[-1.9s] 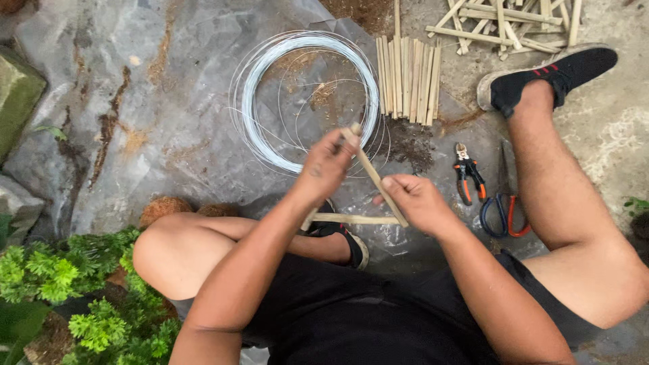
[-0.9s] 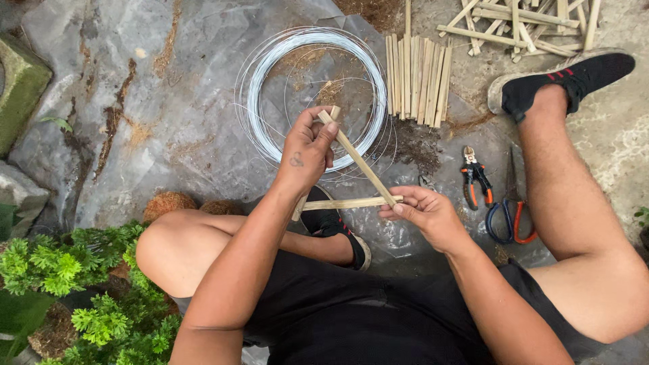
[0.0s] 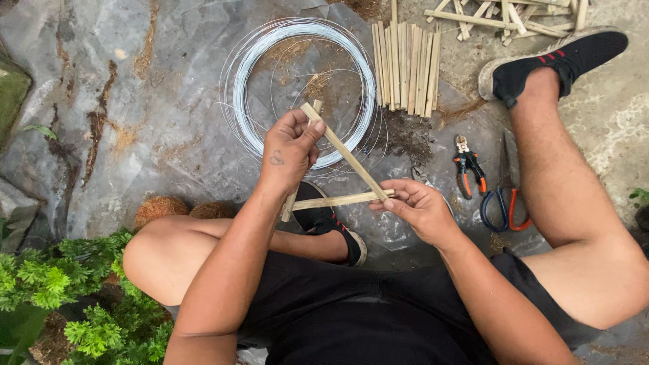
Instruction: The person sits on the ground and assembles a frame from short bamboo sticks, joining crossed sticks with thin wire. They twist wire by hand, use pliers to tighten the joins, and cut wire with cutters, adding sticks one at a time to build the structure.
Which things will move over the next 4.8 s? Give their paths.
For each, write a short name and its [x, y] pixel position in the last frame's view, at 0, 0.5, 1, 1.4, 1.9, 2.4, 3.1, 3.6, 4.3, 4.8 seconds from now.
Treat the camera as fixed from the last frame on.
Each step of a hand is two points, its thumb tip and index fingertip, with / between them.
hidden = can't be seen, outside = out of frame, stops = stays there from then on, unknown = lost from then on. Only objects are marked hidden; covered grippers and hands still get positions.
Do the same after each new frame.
triangular bamboo stick frame: [335, 173] [336, 172] [333, 170] [219, 132] [265, 148] [322, 198] [325, 196] [341, 234] [339, 243] [341, 245]
thin wire strand: [316, 104] [316, 104] [316, 104] [316, 104] [316, 104] [316, 104] [323, 103] [383, 177] [380, 187] [376, 195]
left hand: [321, 123]/[320, 117] [323, 121]/[328, 114] [320, 117]/[327, 127] [167, 70]/[184, 73] [242, 98]/[249, 106] [339, 145]/[340, 155] [342, 147]/[341, 158] [370, 181]/[364, 193] [368, 196]/[365, 203] [371, 198]/[369, 198]
right hand: [388, 202]/[380, 187] [390, 202]/[381, 187] [389, 200]/[380, 181] [419, 139]/[419, 133] [380, 118]/[388, 110] [374, 120]/[390, 112] [366, 106]/[368, 109] [401, 182]/[397, 188] [378, 207]/[387, 219] [383, 200]/[393, 216]

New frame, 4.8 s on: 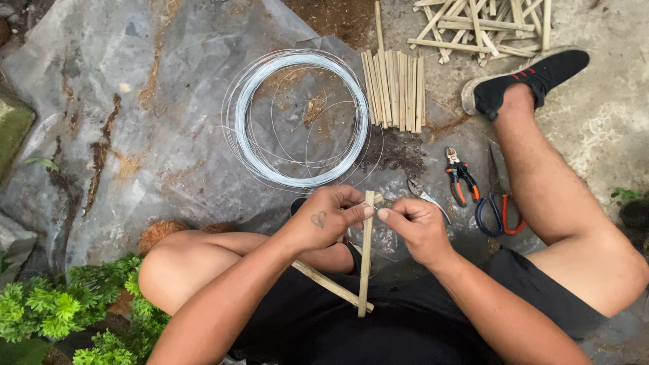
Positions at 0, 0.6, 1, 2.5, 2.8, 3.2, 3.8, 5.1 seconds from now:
triangular bamboo stick frame: [347, 255] [347, 260] [347, 260] [351, 263] [350, 265] [359, 269] [359, 268] [359, 241]
thin wire strand: [377, 206] [375, 211] [376, 212] [384, 218] [380, 223] [387, 209] [381, 193] [386, 172]
left hand: [373, 209]/[371, 209] [373, 213]/[365, 216] [373, 214]/[367, 218] [377, 219]/[374, 224] [374, 221]/[373, 225] [386, 235]/[384, 238] [389, 219]/[383, 228] [365, 186]/[368, 186]
right hand: [384, 211]/[394, 226] [381, 217]/[393, 232] [382, 219]/[390, 232] [398, 229]/[393, 228] [392, 235]/[390, 235] [393, 225]/[386, 223] [392, 207]/[391, 204] [378, 192]/[377, 183]

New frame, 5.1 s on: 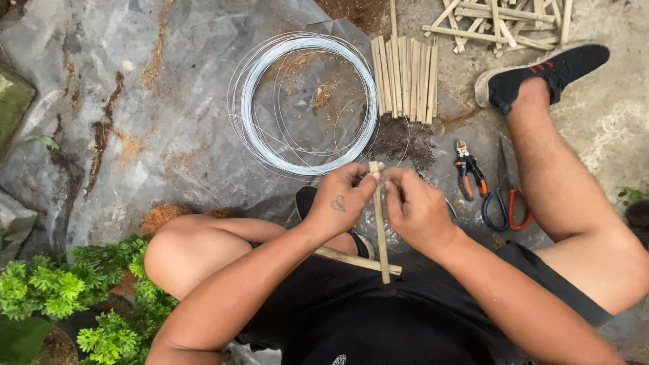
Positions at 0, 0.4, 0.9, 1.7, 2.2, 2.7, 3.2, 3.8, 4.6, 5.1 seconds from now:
triangular bamboo stick frame: [365, 231] [363, 221] [360, 208] [363, 166] [331, 147] [329, 172] [331, 167] [333, 173] [332, 126] [340, 131]
thin wire strand: [398, 162] [405, 155] [393, 146] [374, 150] [386, 182] [372, 152] [395, 150] [348, 148] [350, 137] [357, 138]
orange and black wire cutters: [467, 168] [467, 168] [467, 168] [467, 168] [467, 168] [467, 168] [467, 168] [466, 165] [370, 175] [373, 171]
left hand: [374, 175]/[377, 176] [374, 168]/[375, 171] [360, 161]/[370, 156] [366, 155]/[365, 145] [354, 167]/[367, 147] [360, 158]/[362, 141] [364, 158]/[368, 140] [342, 141]/[343, 131] [341, 143]/[339, 124] [348, 146]/[348, 129]
right hand: [387, 183]/[387, 173] [385, 173]/[380, 166] [371, 164]/[374, 155] [376, 152]/[379, 152] [378, 162]/[374, 164] [375, 161]/[378, 150] [382, 153]/[378, 159] [446, 174]/[476, 153] [367, 204]/[357, 187] [370, 196]/[363, 180]

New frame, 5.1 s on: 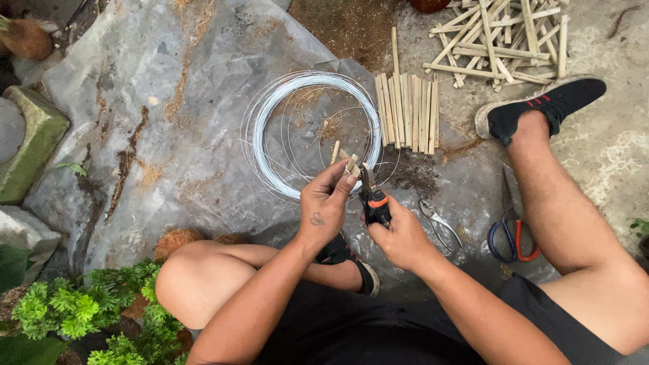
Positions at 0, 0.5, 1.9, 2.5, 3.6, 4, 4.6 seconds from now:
triangular bamboo stick frame: [344, 162] [347, 164] [339, 204] [341, 168] [346, 173] [343, 162] [352, 164]
orange and black wire cutters: [374, 202] [377, 203] [465, 201] stops
silver metal pliers: [437, 222] [437, 222] [422, 225] [380, 195] [370, 199] [371, 211] [375, 226]
left hand: [352, 177]/[352, 161] [356, 180]/[356, 163] [329, 160]/[338, 164] [340, 175]/[349, 159] [355, 203]/[358, 173] [354, 212]/[355, 181] [353, 210]/[360, 175]
right hand: [373, 225]/[366, 209] [373, 226]/[370, 218] [426, 210]/[434, 202] [390, 217]/[379, 172] [407, 228]/[381, 182] [408, 240]/[389, 200] [384, 251]/[372, 252]

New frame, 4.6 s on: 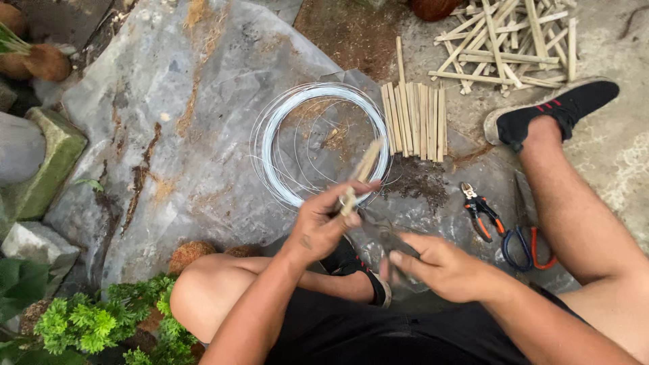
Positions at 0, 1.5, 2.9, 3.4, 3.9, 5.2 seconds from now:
triangular bamboo stick frame: [360, 176] [352, 170] [361, 170] [351, 165] stops
silver metal pliers: [385, 238] [383, 213] [379, 232] [372, 209] [371, 210] [367, 208]
left hand: [362, 222]/[369, 187] [346, 205]/[355, 174] [348, 206]/[362, 176] [349, 206]/[354, 173] [352, 208]/[353, 173] [344, 201]/[350, 170]
right hand: [395, 262]/[382, 264] [396, 242]/[391, 194] [385, 251]/[367, 252] [397, 239]/[388, 190] [397, 239]/[386, 195] [397, 236]/[385, 190]

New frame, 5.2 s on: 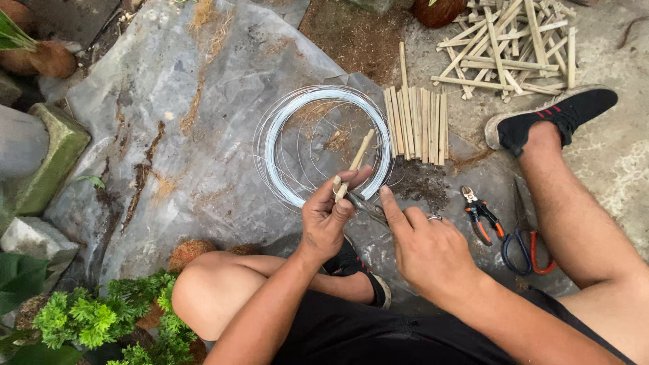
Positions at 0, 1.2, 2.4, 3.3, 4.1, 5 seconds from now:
triangular bamboo stick frame: [354, 166] [356, 186] [356, 181] [363, 168] [373, 173] [351, 163]
silver metal pliers: [369, 209] [371, 192] [388, 217] [381, 211] [384, 229] [428, 233]
left hand: [347, 200]/[353, 171] [347, 179]/[360, 161] [330, 174]/[348, 166] [357, 210]/[361, 177] [356, 214]/[370, 184] [309, 178]/[327, 167]
right hand: [398, 237]/[388, 191] [404, 221]/[390, 173] [392, 230]/[387, 240] [400, 235]/[395, 189] [387, 248]/[371, 252] [455, 208]/[485, 198]

